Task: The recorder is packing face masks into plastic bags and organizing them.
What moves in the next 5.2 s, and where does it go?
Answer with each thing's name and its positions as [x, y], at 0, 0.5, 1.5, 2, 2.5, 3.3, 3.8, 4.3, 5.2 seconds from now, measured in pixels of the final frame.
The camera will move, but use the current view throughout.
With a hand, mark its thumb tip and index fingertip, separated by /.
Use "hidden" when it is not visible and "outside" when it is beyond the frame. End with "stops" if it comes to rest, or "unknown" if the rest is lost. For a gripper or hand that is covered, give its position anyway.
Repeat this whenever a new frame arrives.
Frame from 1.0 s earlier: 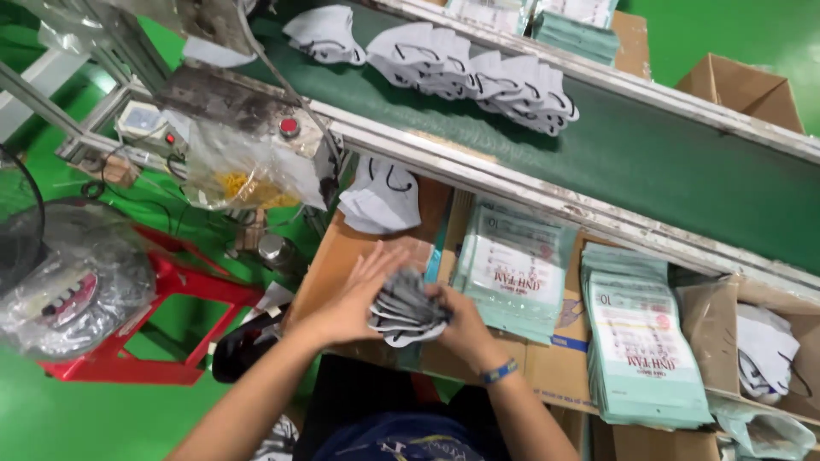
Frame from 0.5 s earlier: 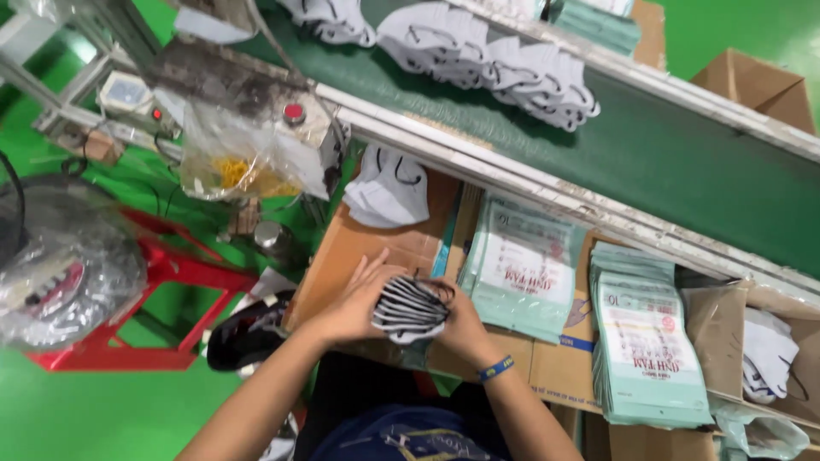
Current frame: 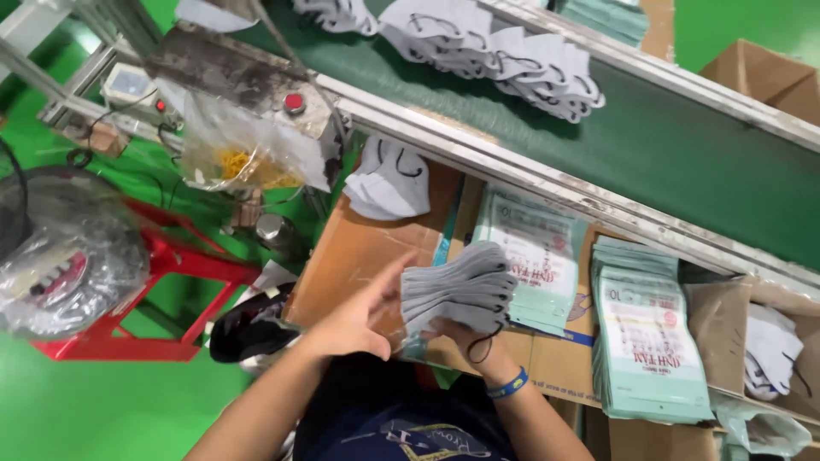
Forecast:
stack of grey face masks: [456, 292] [433, 330] [488, 303] [530, 353] [524, 412] [512, 403] [524, 383] outside hidden
printed mint-green plastic bag: [528, 265] [521, 273] [580, 317] [532, 360] [540, 410] [527, 398] [547, 382] outside hidden
stack of grey face masks: [547, 74] [547, 74] [547, 74] [547, 74] [547, 74] [547, 74] [547, 74] [547, 74] [722, 186]
left hand: [404, 356]/[420, 274] [421, 326]/[425, 299] [481, 309]/[481, 297] [510, 385]/[528, 355] [517, 386]/[521, 334] [487, 370]/[473, 358] [514, 368]/[515, 350] [578, 218]/[591, 184] [694, 220]/[674, 205]
right hand: [433, 329]/[428, 309] [527, 336]/[521, 314] [502, 326]/[518, 289] [485, 400]/[505, 352] [532, 387]/[525, 378] [569, 375]/[561, 363] [561, 373]/[546, 355] outside [646, 241]/[686, 219]

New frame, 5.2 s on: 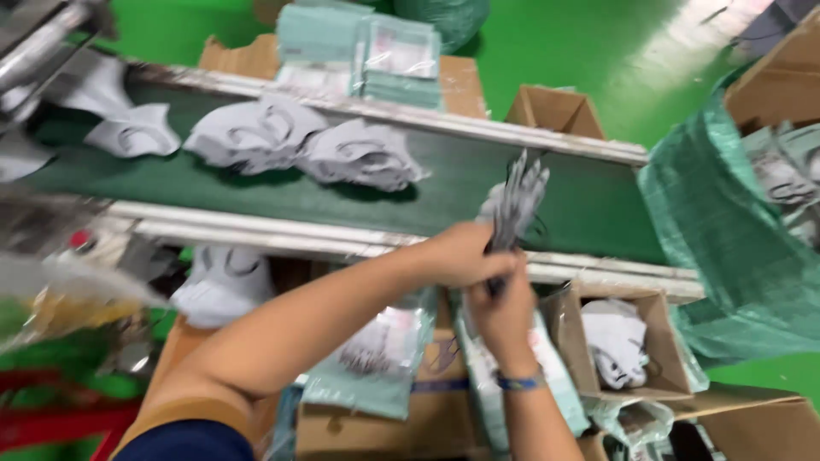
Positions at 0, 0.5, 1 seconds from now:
stack of grey face masks: [514, 214] [320, 386] [274, 416]
left hand: [499, 249]/[488, 238] [308, 433]/[311, 321] [272, 408]/[269, 373]
right hand: [470, 278]/[494, 250] [338, 424]/[349, 351] [272, 424]/[275, 369]

